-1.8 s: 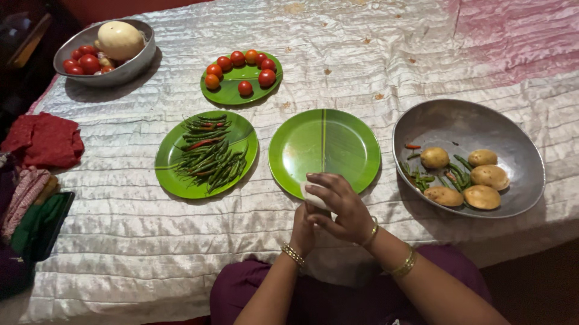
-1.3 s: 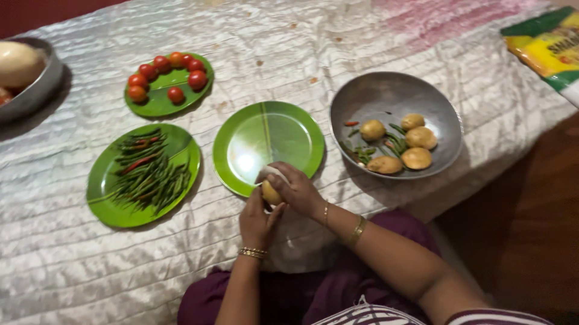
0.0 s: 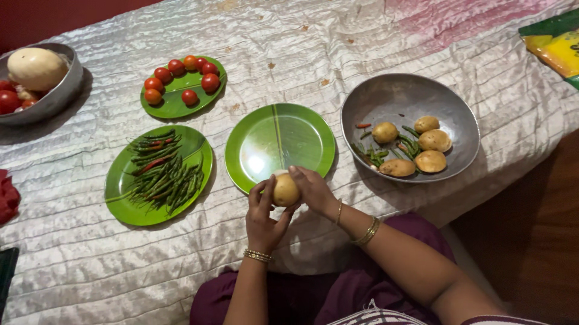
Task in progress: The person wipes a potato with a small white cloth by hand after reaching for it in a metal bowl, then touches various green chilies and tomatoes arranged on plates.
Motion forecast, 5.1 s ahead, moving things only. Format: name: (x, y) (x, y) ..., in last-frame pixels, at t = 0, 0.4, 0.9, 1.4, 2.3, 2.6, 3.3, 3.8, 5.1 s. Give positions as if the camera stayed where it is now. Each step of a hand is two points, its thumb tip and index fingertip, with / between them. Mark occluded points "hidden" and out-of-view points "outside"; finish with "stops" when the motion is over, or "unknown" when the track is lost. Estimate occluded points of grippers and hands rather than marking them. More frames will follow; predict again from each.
yellow-brown potato: (286, 190) (285, 188) (283, 187) (283, 185) (284, 185) (283, 186) (281, 185) (279, 185) (278, 198)
left hand: (295, 205)/(272, 176) (291, 205)/(271, 176) (287, 202)/(266, 175) (282, 203)/(269, 176) (284, 206)/(270, 180) (283, 206)/(269, 180) (282, 204)/(265, 179) (281, 207)/(264, 177) (274, 198)/(278, 194)
right hand: (293, 167)/(284, 179) (295, 166)/(284, 175) (293, 165)/(285, 172) (282, 186)/(280, 172) (282, 190)/(284, 177) (281, 191)/(283, 176) (278, 196)/(281, 171) (277, 200)/(281, 169) (284, 185)/(281, 180)

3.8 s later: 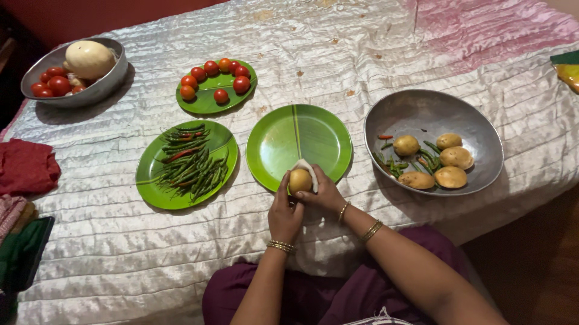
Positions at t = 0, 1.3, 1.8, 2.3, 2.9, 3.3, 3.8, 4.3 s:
yellow-brown potato: (299, 181) (297, 194) (297, 193) (297, 189) (291, 183) stops
left hand: (299, 202)/(285, 172) (294, 192)/(297, 191) (282, 189)/(294, 203) (294, 191)/(291, 192) (297, 190)/(281, 180) (297, 189)/(282, 180) (297, 188)/(281, 179) (302, 190)/(280, 176)
right hand: (296, 195)/(302, 167) (304, 182)/(301, 177) (304, 186)/(301, 181) (305, 184)/(298, 175) (308, 185)/(303, 171) (307, 182)/(303, 172) (308, 183)/(304, 173) (304, 191)/(301, 172)

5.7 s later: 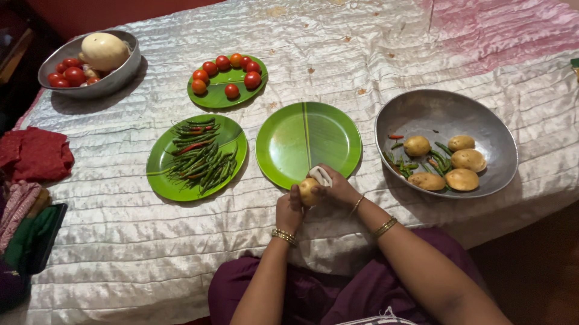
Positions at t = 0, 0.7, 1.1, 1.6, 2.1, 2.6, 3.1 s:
yellow-brown potato: (309, 191) (310, 185) (314, 185) (310, 184) (301, 183) stops
small white cloth: (320, 176) (318, 173) (320, 165) (326, 163) (318, 171) (318, 174) (315, 178)
left hand: (293, 187)/(306, 206) (303, 189)/(308, 205) (308, 191)/(311, 198) (292, 184)/(308, 189) (282, 179)/(299, 190) (285, 179)/(300, 178) (301, 183)/(300, 188)
right hand: (312, 190)/(310, 175) (314, 178)/(306, 171) (318, 165)/(312, 165) (318, 167)/(316, 161) (309, 184)/(305, 168) (310, 188)/(303, 167) (310, 191)/(302, 169)

